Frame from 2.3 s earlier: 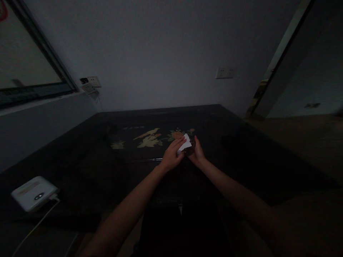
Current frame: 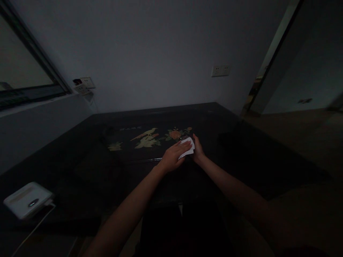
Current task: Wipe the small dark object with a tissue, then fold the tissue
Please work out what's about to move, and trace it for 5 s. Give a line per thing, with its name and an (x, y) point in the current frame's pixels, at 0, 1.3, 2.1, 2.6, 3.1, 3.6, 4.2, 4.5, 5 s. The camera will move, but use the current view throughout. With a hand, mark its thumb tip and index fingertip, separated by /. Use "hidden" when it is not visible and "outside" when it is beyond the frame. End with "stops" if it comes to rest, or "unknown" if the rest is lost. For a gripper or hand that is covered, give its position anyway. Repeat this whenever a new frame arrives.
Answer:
small dark glass object: (186, 141) (193, 140) hidden hidden (187, 144) (192, 141) (189, 147) (187, 149) (185, 145)
white tissue: (187, 147) (182, 144) (188, 146) (186, 142) (178, 142) (180, 144) (187, 146) (186, 144) (178, 143)
left hand: (184, 157)/(193, 146) (180, 150)/(185, 140) (185, 155)/(192, 143) (183, 150)/(188, 138) (178, 144)/(181, 137) (178, 148)/(183, 141) (184, 154)/(192, 144) (184, 151)/(190, 140) (177, 146)/(181, 138)
right hand: (192, 134)/(186, 138) (198, 133)/(192, 133) (191, 136)/(187, 138) (188, 138)/(185, 139) (191, 136)/(185, 137) (196, 133)/(190, 135) (190, 135)/(187, 139) (187, 138)/(185, 139) (188, 136)/(183, 139)

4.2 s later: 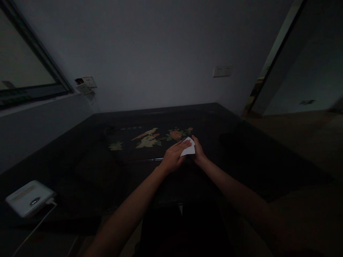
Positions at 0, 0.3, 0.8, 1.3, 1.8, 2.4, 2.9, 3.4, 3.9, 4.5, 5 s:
white tissue: (188, 146) (187, 144) (179, 143) (181, 143) (185, 148) (187, 143) (184, 145) (187, 144) (183, 144) (188, 146) (187, 146)
left hand: (185, 154)/(193, 144) (185, 151)/(191, 140) (177, 146)/(182, 138) (178, 148)/(183, 140) (181, 152)/(189, 147) (184, 152)/(189, 139) (181, 150)/(187, 143) (184, 152)/(189, 141) (180, 150)/(185, 140) (185, 154)/(192, 142) (183, 152)/(190, 144)

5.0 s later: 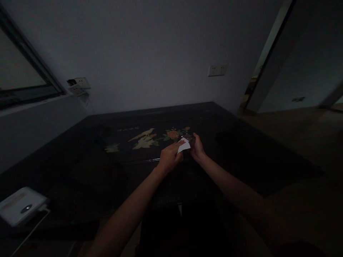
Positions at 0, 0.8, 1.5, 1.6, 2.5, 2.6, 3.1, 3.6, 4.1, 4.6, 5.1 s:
left hand: (180, 151)/(187, 143) (180, 150)/(183, 138) (182, 153)/(190, 143) (181, 152)/(189, 143) (180, 150)/(185, 139) (181, 151)/(187, 140) (182, 152)/(190, 143) (180, 151)/(185, 140) (181, 151)/(187, 141) (180, 148)/(182, 136) (182, 153)/(189, 140)

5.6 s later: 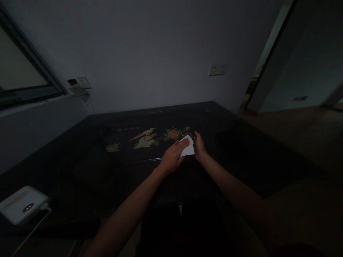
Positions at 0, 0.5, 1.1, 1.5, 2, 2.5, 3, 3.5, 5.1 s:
small dark glass object: (189, 138) (191, 139) (185, 144) (186, 148) (187, 138) (192, 139) (188, 142) hidden (188, 132)
white tissue: (187, 146) (182, 143) (180, 142) (184, 142) (188, 146) (185, 143) (181, 141) (183, 142) (172, 144)
left hand: (183, 155)/(191, 143) (179, 151)/(185, 139) (178, 147)/(181, 136) (180, 150)/(186, 137) (184, 156)/(193, 142) (181, 152)/(187, 140) (178, 148)/(181, 137) (180, 149)/(184, 137) (165, 140)/(169, 139)
right hand: (194, 132)/(188, 134) (195, 131)/(189, 133) (187, 134)/(183, 138) (185, 136)/(183, 139) (192, 131)/(187, 136) (197, 131)/(191, 133) (191, 133)/(185, 136) (185, 135)/(181, 138) (187, 127)/(188, 125)

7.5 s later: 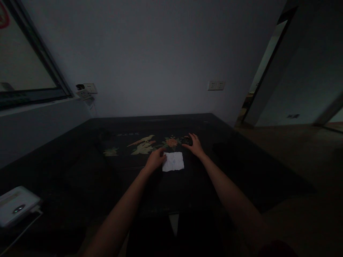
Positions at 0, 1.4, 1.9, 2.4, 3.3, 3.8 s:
white tissue: (173, 161) (193, 160) stops
left hand: (164, 156)/(166, 151) (185, 163)/(185, 154) (189, 166)/(189, 158) (191, 169)/(190, 157) (189, 167)/(186, 156) (191, 166)/(188, 155)
right hand: (184, 144)/(188, 134) (201, 163)/(196, 155) (195, 162)/(191, 154) (196, 166)/(192, 156) (191, 164)/(188, 155) (194, 163)/(191, 154)

